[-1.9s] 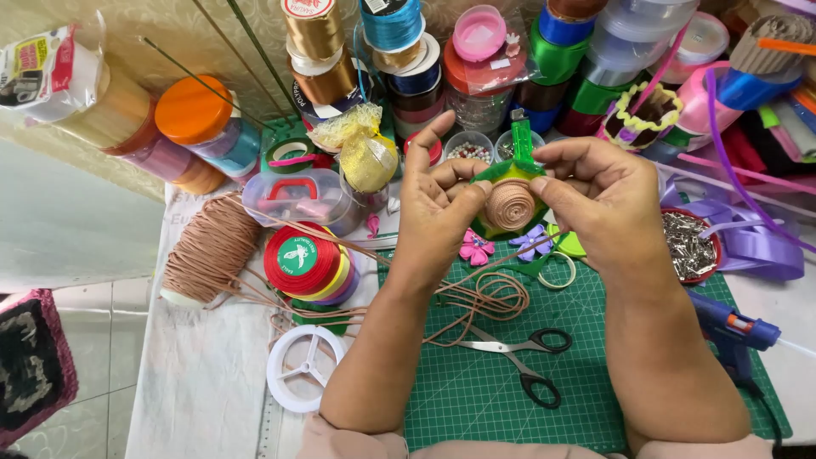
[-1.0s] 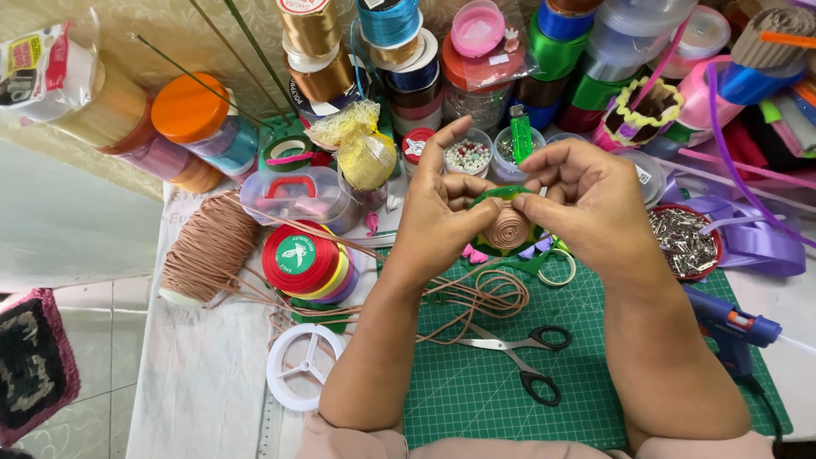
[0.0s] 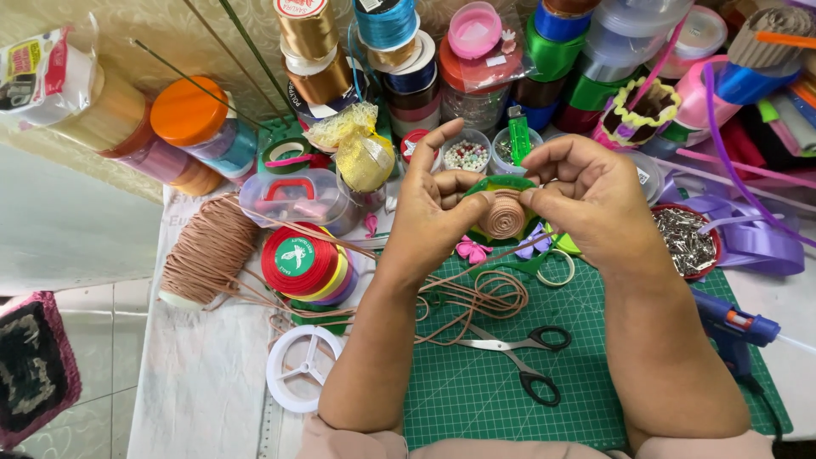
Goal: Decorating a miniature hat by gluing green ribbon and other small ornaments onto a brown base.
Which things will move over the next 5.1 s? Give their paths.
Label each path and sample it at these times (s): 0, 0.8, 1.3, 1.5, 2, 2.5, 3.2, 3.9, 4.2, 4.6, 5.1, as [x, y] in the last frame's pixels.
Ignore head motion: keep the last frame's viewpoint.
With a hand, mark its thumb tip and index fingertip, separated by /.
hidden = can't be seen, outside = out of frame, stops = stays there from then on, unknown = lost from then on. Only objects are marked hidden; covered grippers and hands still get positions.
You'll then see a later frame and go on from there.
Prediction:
miniature brown hat with green ribbon brim: [502, 213] [498, 225] [494, 204] [495, 203] [493, 210] [490, 193] [582, 274] [535, 315] [536, 296] [513, 258] [489, 239]
loose length of brown cord: [491, 295] [489, 295] [490, 295] [490, 294] [488, 297] [497, 308] [515, 323] [501, 346] [515, 333] [501, 298] [489, 296]
left hand: [488, 196]/[462, 127] [500, 207]/[476, 130] [484, 182]/[446, 120] [483, 181]/[443, 120] [483, 188]/[447, 123] [492, 178]/[443, 117] [576, 253]/[548, 161] [507, 311]/[474, 250] [516, 290]/[480, 230] [492, 253]/[460, 209] [468, 238]/[437, 199]
right hand: [519, 194]/[525, 166] [510, 203]/[520, 176] [520, 187]/[527, 159] [518, 186]/[526, 160] [514, 190]/[524, 158] [493, 205]/[505, 187] [758, 403]/[759, 408] [523, 331]/[516, 331] [521, 313]/[517, 322] [676, 383]/[693, 407] [706, 343]/[715, 338]

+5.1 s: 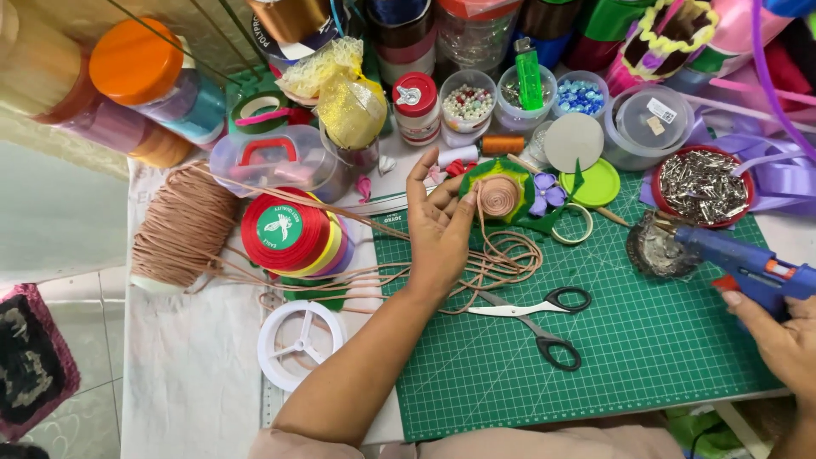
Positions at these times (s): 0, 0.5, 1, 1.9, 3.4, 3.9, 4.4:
miniature brown hat with green ribbon brim: [497, 194] [528, 219] [528, 221] [526, 220] [526, 220] [525, 218] [519, 214]
blue hot glue gun: [752, 268] [657, 276] [627, 276] [619, 272] [634, 267] stops
loose length of brown cord: [500, 258] [511, 262] [521, 259] [523, 257] [521, 256] stops
left hand: [474, 194]/[436, 152] [504, 219]/[457, 159] [508, 223]/[462, 161] [510, 224]/[469, 164] [506, 222]/[464, 164] [502, 218]/[455, 162] [494, 213]/[444, 162]
right hand: [727, 292]/[736, 287] [630, 295]/[632, 277] [606, 294]/[617, 270] [599, 292]/[615, 274] [615, 288]/[633, 270] [618, 288]/[633, 281] [618, 288]/[632, 285]

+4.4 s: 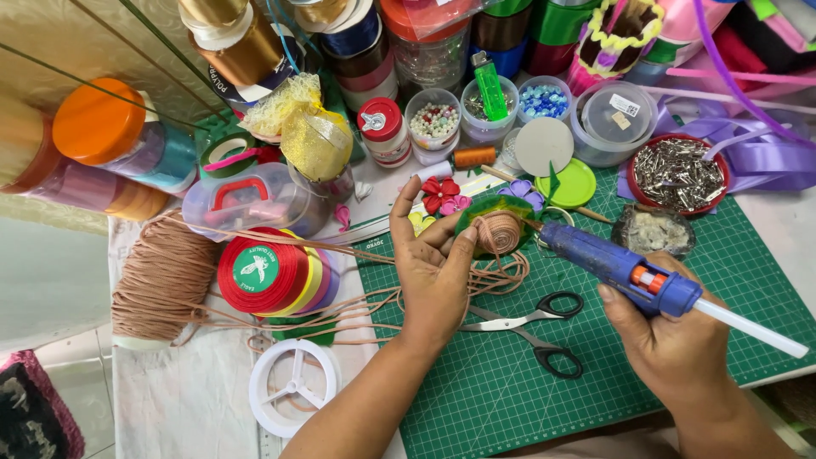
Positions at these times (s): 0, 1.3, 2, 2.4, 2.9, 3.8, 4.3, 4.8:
miniature brown hat with green ribbon brim: [497, 228] [489, 219] [490, 220] [491, 221] [478, 217] [500, 236] [494, 232] [507, 243]
blue hot glue gun: [625, 269] [608, 281] [590, 292] [615, 282] [764, 232] [739, 260] stops
left hand: [472, 230]/[416, 184] [462, 226]/[408, 183] [463, 227]/[411, 183] [463, 228]/[413, 184] [452, 223]/[399, 180] [472, 240]/[422, 184] [467, 239]/[428, 184] [490, 249]/[493, 210]
right hand: [609, 291]/[624, 286] [596, 302]/[610, 293] [579, 313]/[595, 301] [600, 303]/[616, 290] [735, 241]/[735, 241] [499, 306]/[553, 250] [530, 230]/[527, 218] [536, 220]/[533, 214]

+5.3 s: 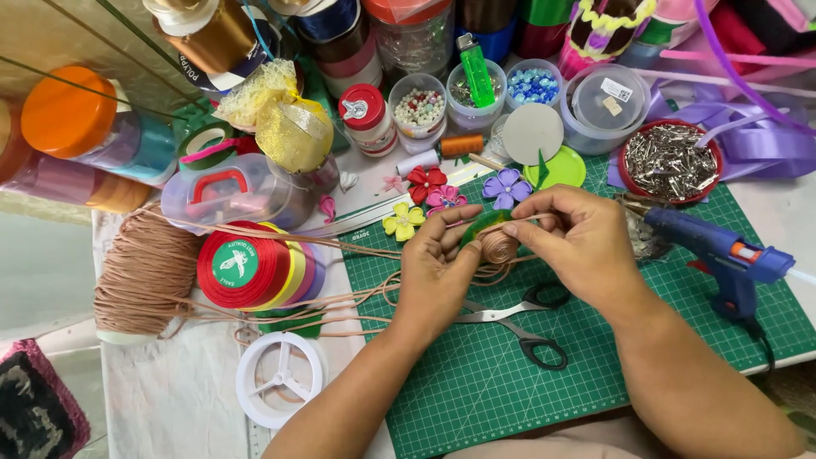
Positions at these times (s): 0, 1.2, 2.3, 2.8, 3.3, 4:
miniature brown hat with green ribbon brim: [496, 241] [496, 242] [491, 250] [484, 256] [472, 260] [470, 263]
loose length of brown cord: [495, 269] [493, 271] [490, 277] [462, 285] [450, 293] [454, 296]
left hand: [478, 245]/[481, 202] [477, 247]/[471, 195] [471, 244]/[456, 191] [461, 242]/[451, 191] [451, 245]/[446, 187] [455, 248]/[448, 191]
right hand: [512, 229]/[515, 215] [512, 221]/[516, 214] [512, 227]/[508, 218] [505, 225]/[494, 225] [495, 229]/[484, 242] [493, 239]/[477, 249]

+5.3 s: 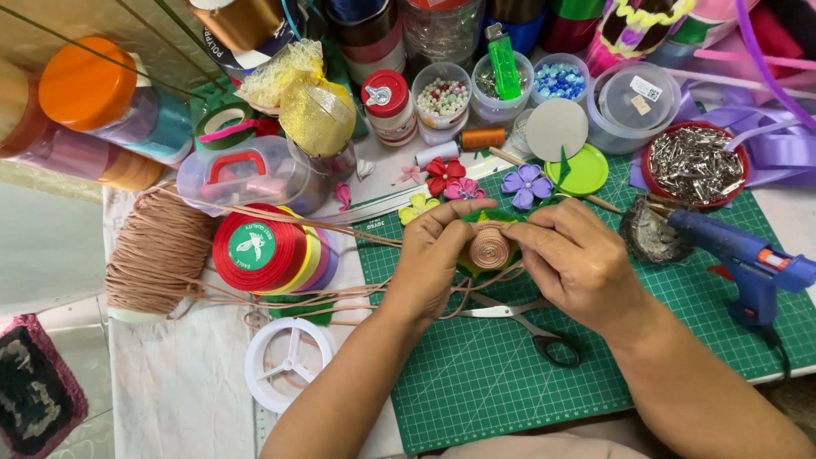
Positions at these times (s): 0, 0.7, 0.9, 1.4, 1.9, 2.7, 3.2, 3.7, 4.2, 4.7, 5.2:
loose length of brown cord: [482, 280] [479, 296] [478, 294] [475, 292] [462, 297] stops
left hand: [472, 231]/[490, 203] [479, 237]/[478, 197] [476, 236]/[472, 194] [471, 231]/[464, 190] [478, 235]/[465, 191] [473, 233]/[457, 187] [484, 237]/[479, 195] [472, 232]/[474, 193] [468, 233]/[470, 190] [474, 240]/[470, 190] [467, 233]/[458, 184]
right hand: [522, 227]/[504, 234] [514, 236]/[496, 243] [514, 236]/[500, 243] [512, 236]/[500, 242] [509, 238]/[496, 242] [511, 239]/[501, 246] [513, 236]/[498, 235] [517, 234]/[507, 226] [513, 234]/[506, 239] [511, 239]/[500, 247] [518, 237]/[510, 243]

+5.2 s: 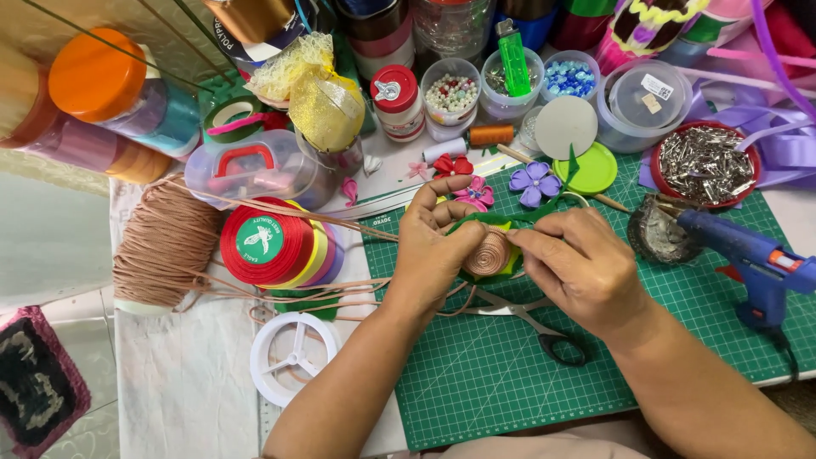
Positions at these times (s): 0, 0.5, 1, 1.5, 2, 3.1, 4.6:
miniature brown hat with green ribbon brim: [488, 250] [491, 253] [495, 258] [493, 253] [497, 262] [506, 274] [497, 253]
loose length of brown cord: [467, 292] [468, 294] [467, 295] [467, 295] [466, 295] [464, 303] [510, 271]
left hand: [475, 230]/[466, 181] [482, 229]/[475, 185] [494, 237]/[487, 189] [485, 235]/[477, 181] [489, 241]/[485, 185] [490, 253]/[488, 188] [485, 240]/[469, 168]
right hand: [527, 234]/[519, 240] [531, 234]/[511, 234] [520, 234]/[508, 238] [523, 235]/[519, 223] [525, 235]/[516, 230] [538, 230]/[515, 217] [541, 249]/[546, 254]

